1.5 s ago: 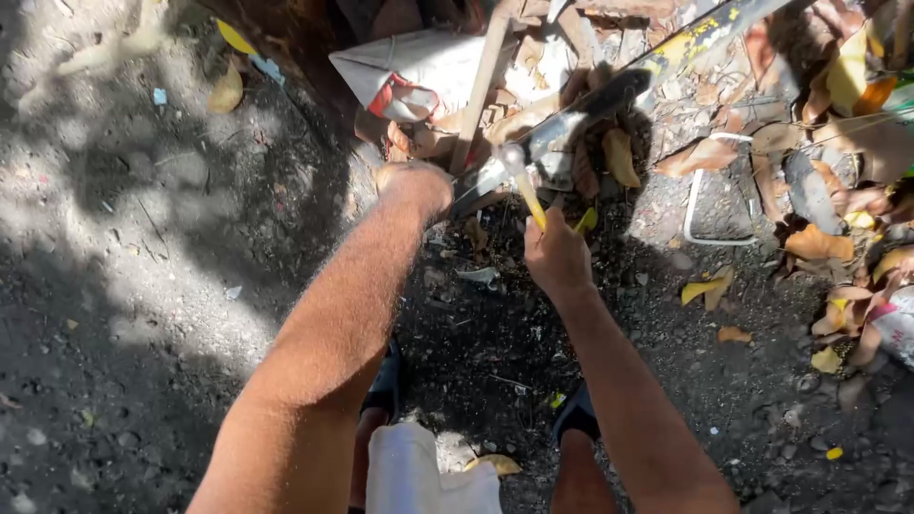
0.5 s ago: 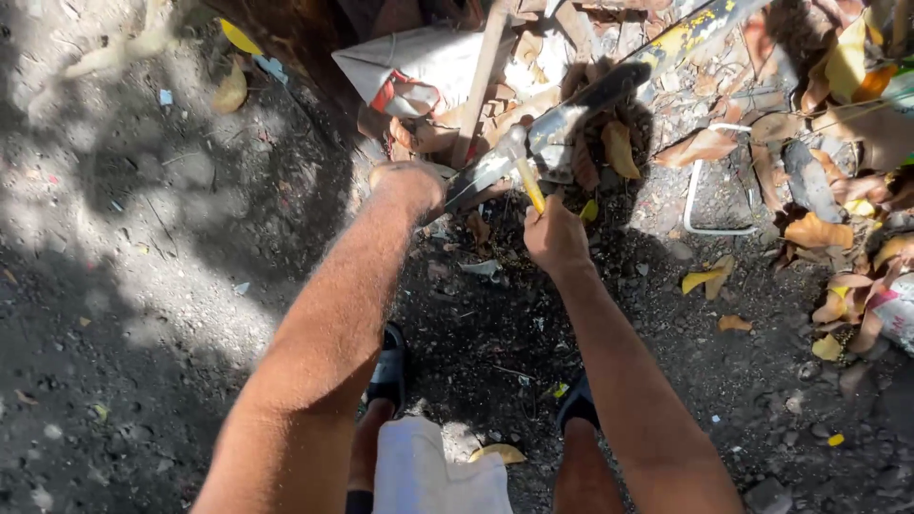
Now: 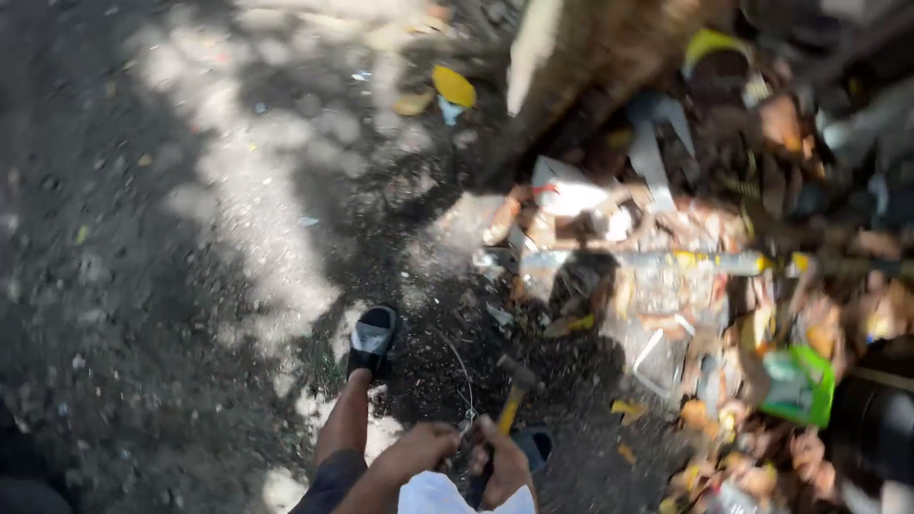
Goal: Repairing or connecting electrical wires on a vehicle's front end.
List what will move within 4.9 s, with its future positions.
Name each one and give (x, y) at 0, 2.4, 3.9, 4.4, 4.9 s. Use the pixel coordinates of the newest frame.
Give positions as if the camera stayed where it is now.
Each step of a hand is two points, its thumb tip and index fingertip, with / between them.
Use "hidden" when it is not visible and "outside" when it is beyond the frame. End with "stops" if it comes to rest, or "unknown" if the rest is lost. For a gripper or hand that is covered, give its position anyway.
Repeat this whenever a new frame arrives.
hammer with yellow and black handle: (506, 418) hidden outside outside outside
thin white wire: (464, 376) hidden outside outside outside
left hand: (455, 438)/(459, 443) outside outside outside outside

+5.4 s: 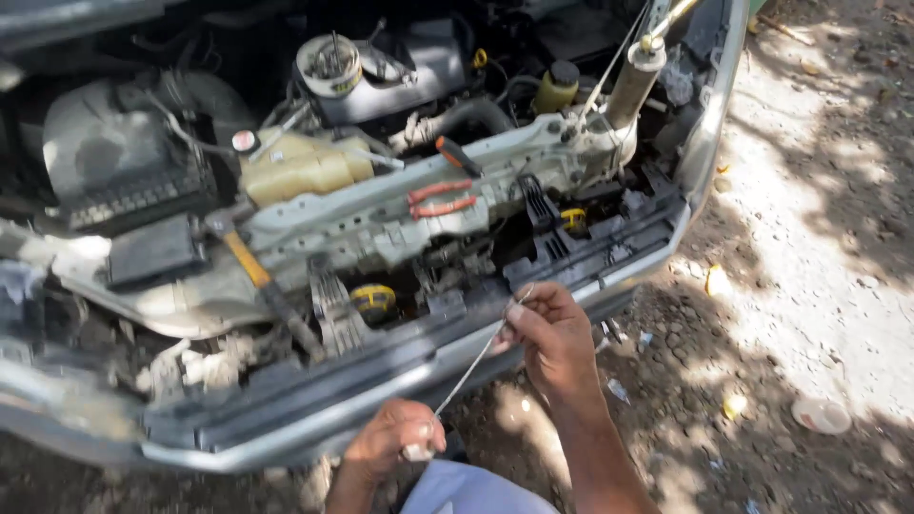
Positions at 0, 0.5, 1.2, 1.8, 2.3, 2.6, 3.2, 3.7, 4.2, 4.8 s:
thin white wire: (474, 363) (369, 318) (445, 278) (461, 251) (466, 261) (468, 265) stops
orange-handled pliers: (428, 201) (428, 201) (509, 217) (532, 253) (526, 255) (529, 248) (524, 239) (526, 234) (520, 262) (514, 270)
left hand: (426, 434)/(437, 450) (364, 378)/(389, 389) (422, 327)/(436, 326) (433, 300)/(438, 299) (446, 305)/(447, 304) (453, 311)/(453, 312) (456, 322)/(459, 328) (467, 322)/(469, 328) (463, 310)/(467, 316) (462, 312)/(465, 317)
right hand: (517, 313)/(520, 300) (432, 234)/(427, 216) (523, 232)/(506, 218) (545, 290)/(525, 274) (543, 286)/(534, 282) (548, 270)/(546, 265) (540, 259)/(533, 255) (544, 253)/(543, 250) (536, 282)/(525, 278) (533, 286)/(531, 285)

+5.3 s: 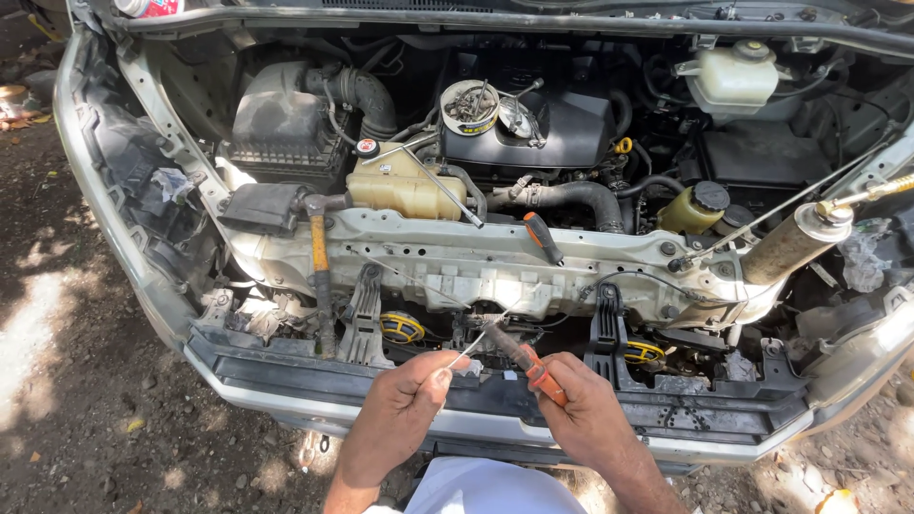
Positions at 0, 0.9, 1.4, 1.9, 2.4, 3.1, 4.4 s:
thin white wire: (468, 348) (472, 354) (487, 340) (493, 344) (508, 386) hidden (656, 465)
orange-handled pliers: (528, 363) (520, 375) (553, 357) (572, 351) (562, 407) outside outside
left hand: (447, 376)/(465, 363) (459, 381)/(474, 357) (460, 375)/(479, 354) (466, 381)/(483, 358) (500, 398)/(504, 385) (572, 485)/(559, 508) (657, 475)/(661, 456)
right hand: (540, 390)/(532, 376) (533, 404)/(528, 394) (550, 388)/(540, 373) (578, 375)/(585, 378) (582, 434)/(570, 415) outside outside

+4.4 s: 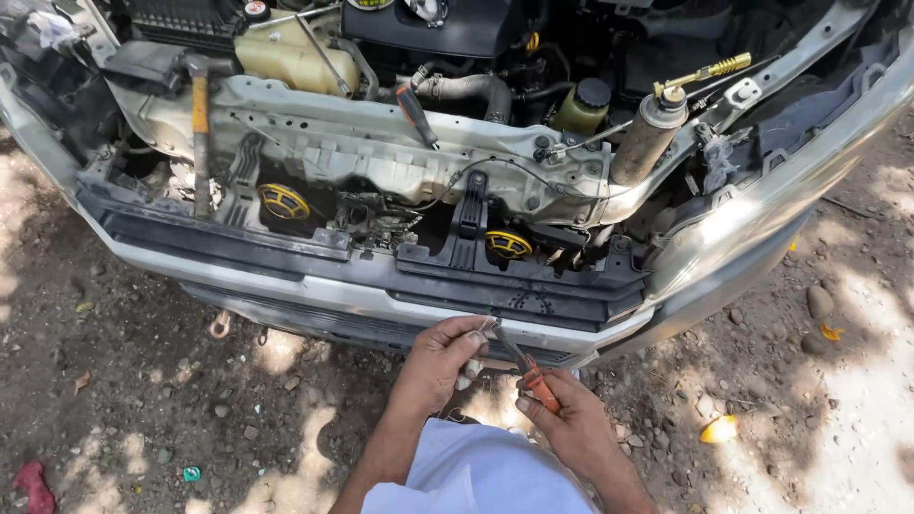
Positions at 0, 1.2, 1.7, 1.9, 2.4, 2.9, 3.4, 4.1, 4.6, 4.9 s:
thin white wire: (478, 331) (356, 356) (358, 351) (350, 357) (358, 355) (478, 310) (484, 308) (481, 308) (488, 309) (491, 308)
orange-handled pliers: (530, 374) (515, 371) (504, 367) (500, 370) (505, 368) (522, 363) (528, 360) (524, 360) (529, 360) (533, 358)
left hand: (476, 338)/(487, 325) (471, 327)/(474, 311) (466, 325)/(470, 307) (462, 329)/(466, 309) (465, 325)/(470, 307) (472, 318)/(478, 310) (476, 319)/(488, 305) (474, 318)/(486, 306) (482, 319)/(493, 305) (482, 317)/(495, 304)
right hand: (521, 405)/(524, 389) (503, 405)/(507, 390) (492, 398)/(504, 408) (488, 403)/(500, 414) (493, 403)/(502, 403) (510, 398)/(516, 371) (513, 393)/(522, 368) (511, 391)/(520, 374) (516, 391)/(525, 373) (521, 389)/(530, 372)

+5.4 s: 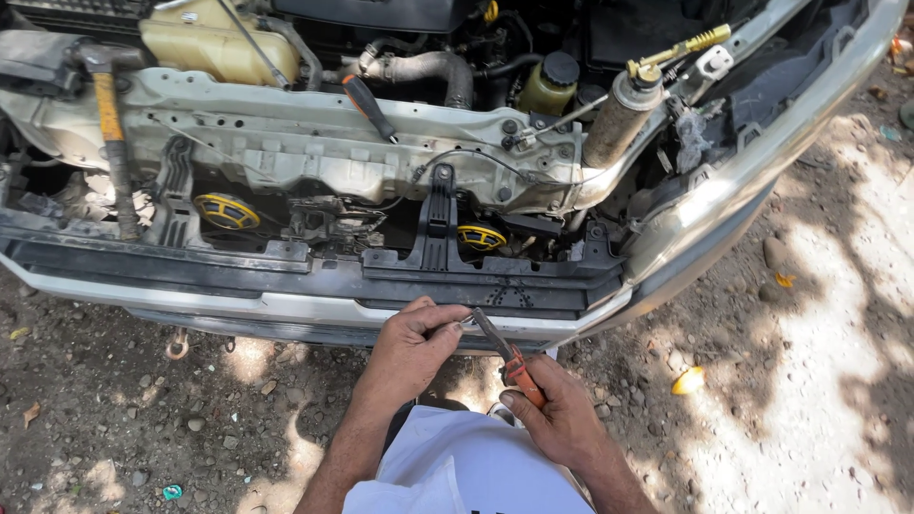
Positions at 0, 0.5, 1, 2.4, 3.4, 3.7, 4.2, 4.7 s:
thin white wire: (467, 318) (479, 322) (493, 325) hidden (482, 304) (477, 284) (481, 289) (500, 312)
orange-handled pliers: (513, 366) (522, 374) (533, 378) (513, 358) (532, 366) (529, 349) (569, 372) (577, 388)
left hand: (458, 330)/(468, 314) (478, 333)/(481, 331) (491, 329)/(494, 331) (466, 323)/(469, 318) (481, 312)/(482, 309) (462, 299)/(469, 290) (465, 298)/(473, 300) (490, 315)/(491, 321)
right hand: (503, 398)/(512, 379) (514, 407)/(526, 394) (525, 409)/(533, 389) (514, 390)/(520, 370) (540, 400)/(508, 378) (548, 366)/(515, 364) (569, 387)/(550, 370) (571, 403)/(561, 392)

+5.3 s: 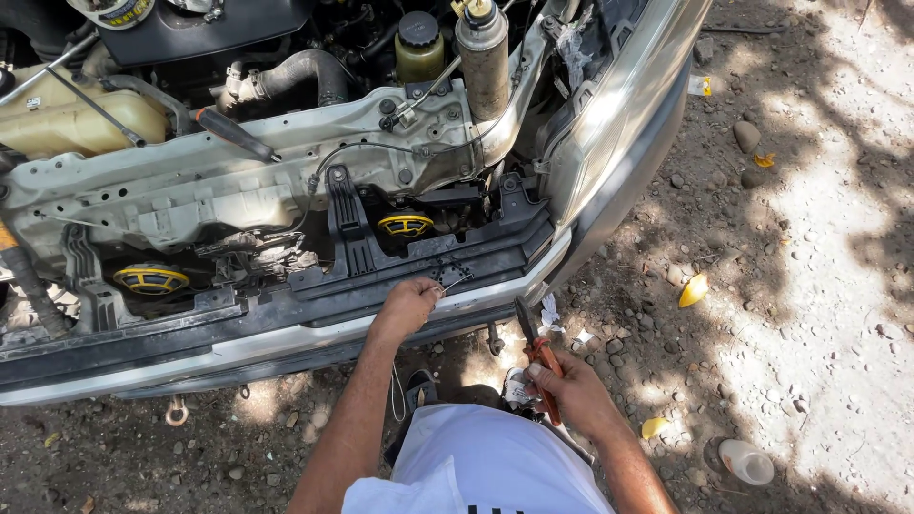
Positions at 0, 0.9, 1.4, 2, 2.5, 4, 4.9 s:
thin white wire: (448, 287) (450, 285) (451, 287) (452, 287) (453, 286) (431, 282) (432, 283)
orange-handled pliers: (540, 353) (505, 346) (488, 326) (486, 319) (485, 317) (482, 333) (489, 332)
right hand: (531, 366)/(530, 361) (499, 369)/(504, 370) (480, 351)/(494, 347) (476, 342)/(490, 341) (477, 340)/(487, 340) (471, 363)/(485, 346) (477, 365)/(500, 358)

